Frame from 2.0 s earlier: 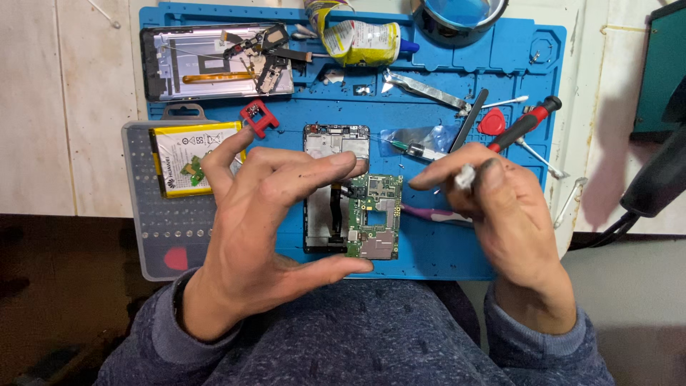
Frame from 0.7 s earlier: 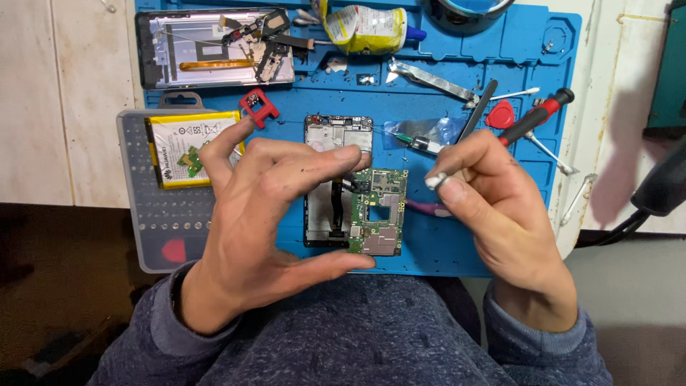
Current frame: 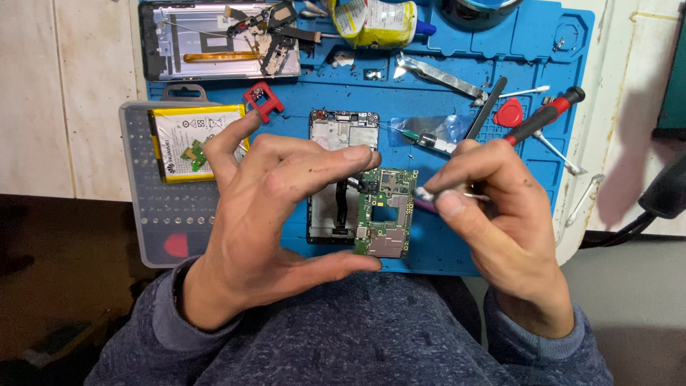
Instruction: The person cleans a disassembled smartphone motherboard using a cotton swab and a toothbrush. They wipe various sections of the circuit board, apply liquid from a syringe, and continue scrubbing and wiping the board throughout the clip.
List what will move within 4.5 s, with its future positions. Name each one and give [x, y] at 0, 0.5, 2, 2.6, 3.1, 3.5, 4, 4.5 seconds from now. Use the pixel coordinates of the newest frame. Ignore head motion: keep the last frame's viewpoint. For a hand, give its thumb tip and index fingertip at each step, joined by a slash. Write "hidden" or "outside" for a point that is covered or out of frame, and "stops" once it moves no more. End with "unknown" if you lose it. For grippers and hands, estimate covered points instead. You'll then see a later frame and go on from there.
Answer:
green smartphone motherboard: [385, 212] [385, 211] [383, 226] [384, 225] [384, 224] [384, 224] [386, 227] [385, 231]
white cotton swab: [452, 195] [462, 194] [482, 197] [471, 198] [455, 183] [449, 187] [462, 189] [450, 214]
left hand: [383, 270]/[355, 159] [384, 270]/[354, 159] [385, 279]/[353, 168] [386, 278]/[355, 170] [385, 277]/[355, 170] [386, 277]/[353, 169] [385, 283]/[356, 175] [384, 283]/[356, 178]
right hand: [446, 197]/[440, 186] [446, 196]/[454, 191] [489, 215]/[449, 194] [493, 205]/[455, 203] [462, 190]/[451, 183] [466, 180]/[432, 183] [447, 189]/[446, 178] [426, 216]/[432, 208]

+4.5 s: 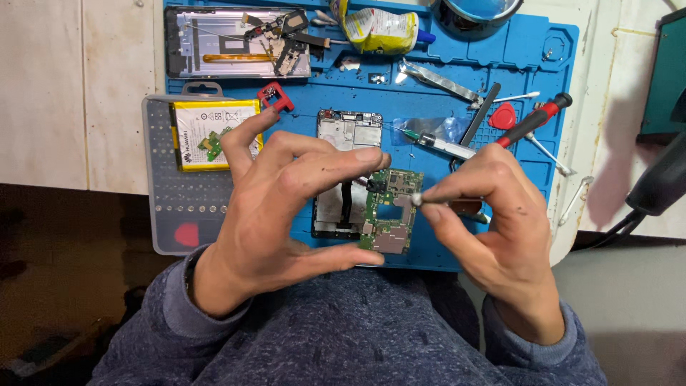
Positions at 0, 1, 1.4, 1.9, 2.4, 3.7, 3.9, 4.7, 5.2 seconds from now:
white cotton swab: [450, 199] [444, 197] [445, 198] [445, 217] [442, 236] [415, 239] [415, 240] [443, 234] [447, 215]
left hand: [389, 263]/[365, 160] [389, 260]/[364, 165] [388, 263]/[365, 167] [387, 265]/[364, 165] [387, 264]/[363, 161] [384, 262]/[353, 157] [381, 265]/[354, 159] [385, 260]/[350, 157] [387, 268]/[363, 164]
right hand: [428, 202]/[433, 194] [423, 197]/[432, 191] [426, 196]/[434, 192] [423, 222]/[428, 215] [423, 246]/[423, 236] [417, 242]/[421, 232] [418, 243]/[414, 230] [431, 240]/[430, 229] [429, 218]/[435, 205]

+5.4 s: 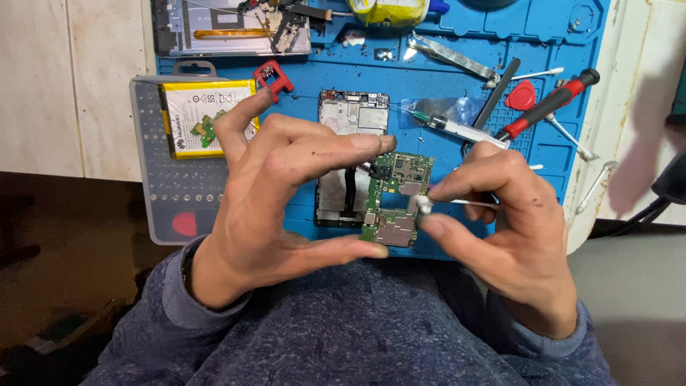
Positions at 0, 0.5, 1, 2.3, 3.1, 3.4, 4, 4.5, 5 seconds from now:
white cotton swab: [457, 202] [467, 181] [464, 193] [470, 181] [454, 199] [463, 201] [448, 186] [444, 190] [451, 192]
left hand: [393, 257]/[368, 148] [396, 264]/[368, 160] [395, 264]/[366, 158] [393, 268]/[369, 163] [392, 265]/[366, 158] [394, 266]/[366, 161] [392, 267]/[364, 161] [391, 263]/[363, 155] [390, 262]/[361, 150]
right hand: [426, 217]/[443, 194] [436, 179]/[450, 172] [440, 200]/[450, 186] [455, 179]/[462, 171] [437, 199]/[449, 191] [445, 204]/[460, 193] [473, 183]/[459, 179] [452, 190]/[463, 181] [473, 188]/[460, 191]

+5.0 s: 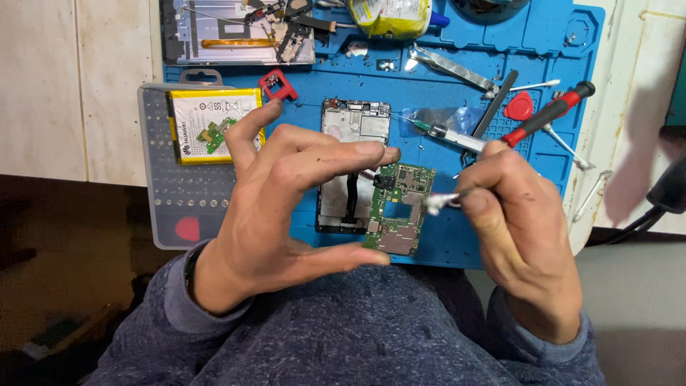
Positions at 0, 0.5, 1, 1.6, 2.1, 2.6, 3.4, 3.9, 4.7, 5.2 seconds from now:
white cotton swab: [452, 198] [450, 193] [440, 179] [417, 203] [421, 196] [416, 199] [420, 205] [418, 220] [422, 224] [441, 228]
left hand: [392, 267]/[366, 157] [391, 270]/[363, 158] [393, 267]/[365, 157] [390, 264]/[362, 139] [388, 267]/[361, 139] [386, 267]/[361, 144] [390, 266]/[361, 146] [389, 265]/[361, 142] [388, 268]/[357, 143] [389, 272]/[355, 141]
right hand: [473, 194]/[461, 197] [454, 192]/[454, 192] [455, 185]/[449, 184] [422, 205]/[423, 193] [422, 200]/[431, 187] [424, 204]/[429, 202] [425, 206]/[430, 194] [421, 224]/[429, 210] [426, 228]/[433, 219] [444, 230]/[450, 218]

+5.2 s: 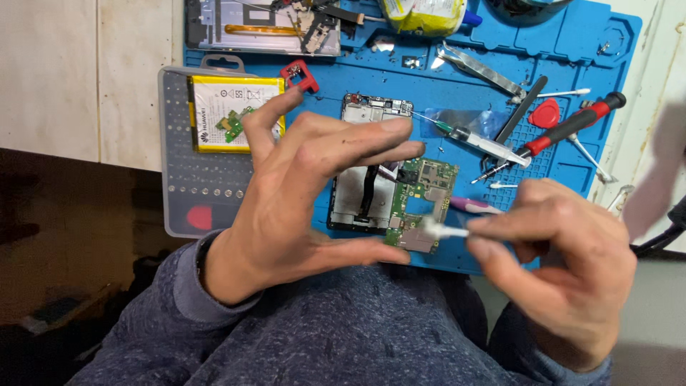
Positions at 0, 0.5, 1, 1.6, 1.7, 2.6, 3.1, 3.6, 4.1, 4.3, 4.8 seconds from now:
white cotton swab: [464, 232] [429, 247] [444, 206] [441, 217] [463, 194] [463, 183] [468, 180] [486, 190] [476, 208] [474, 214] [477, 227]
left hand: [411, 273]/[389, 134] [413, 269]/[385, 132] [410, 269]/[391, 145] [410, 275]/[390, 139] [410, 274]/[390, 137] [411, 272]/[389, 125] [410, 274]/[385, 119] [410, 273]/[384, 122] [408, 281]/[373, 120] stops
right hand: [467, 234]/[475, 222] [434, 248]/[436, 238] [447, 207]/[459, 197] [449, 222]/[452, 209] [471, 194]/[481, 182] [457, 183]/[482, 177] [464, 177]/[485, 178] [485, 187]/[505, 195] [476, 204]/[498, 210] [486, 217]/[497, 220] [483, 224]/[494, 225]

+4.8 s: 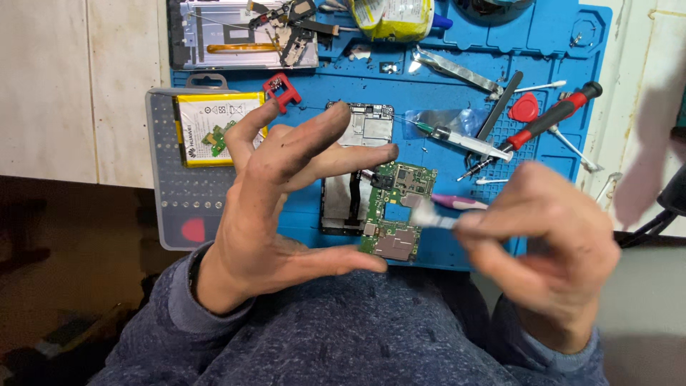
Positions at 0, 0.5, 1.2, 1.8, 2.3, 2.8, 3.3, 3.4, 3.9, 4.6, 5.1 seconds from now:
green smartphone motherboard: [399, 211] [394, 206] [389, 198] [387, 197] [385, 202] [382, 201] [381, 201] [382, 200] [387, 207] [392, 217] [395, 218]
white cotton swab: [453, 223] [444, 240] [466, 237] [444, 240] [419, 246] [422, 249] [449, 246] [443, 255] [395, 242] [399, 245] [423, 198]
left hand: [386, 278]/[332, 129] [380, 280]/[326, 125] [378, 267]/[315, 123] [378, 268]/[314, 124] [375, 278]/[315, 121] [372, 279]/[313, 119] [375, 284]/[310, 126] [374, 281]/[313, 127] [382, 278]/[329, 129] [386, 287]/[342, 139] [382, 285]/[338, 145]
right hand: [459, 219]/[468, 219] [448, 246]/[452, 234] [465, 241]/[475, 223] [443, 246]/[450, 231] [417, 247]/[426, 232] [424, 252]/[432, 242] [443, 237]/[461, 239] [440, 249]/[455, 242] [399, 237]/[402, 231] [408, 243]/[409, 237] [427, 205]/[438, 192]

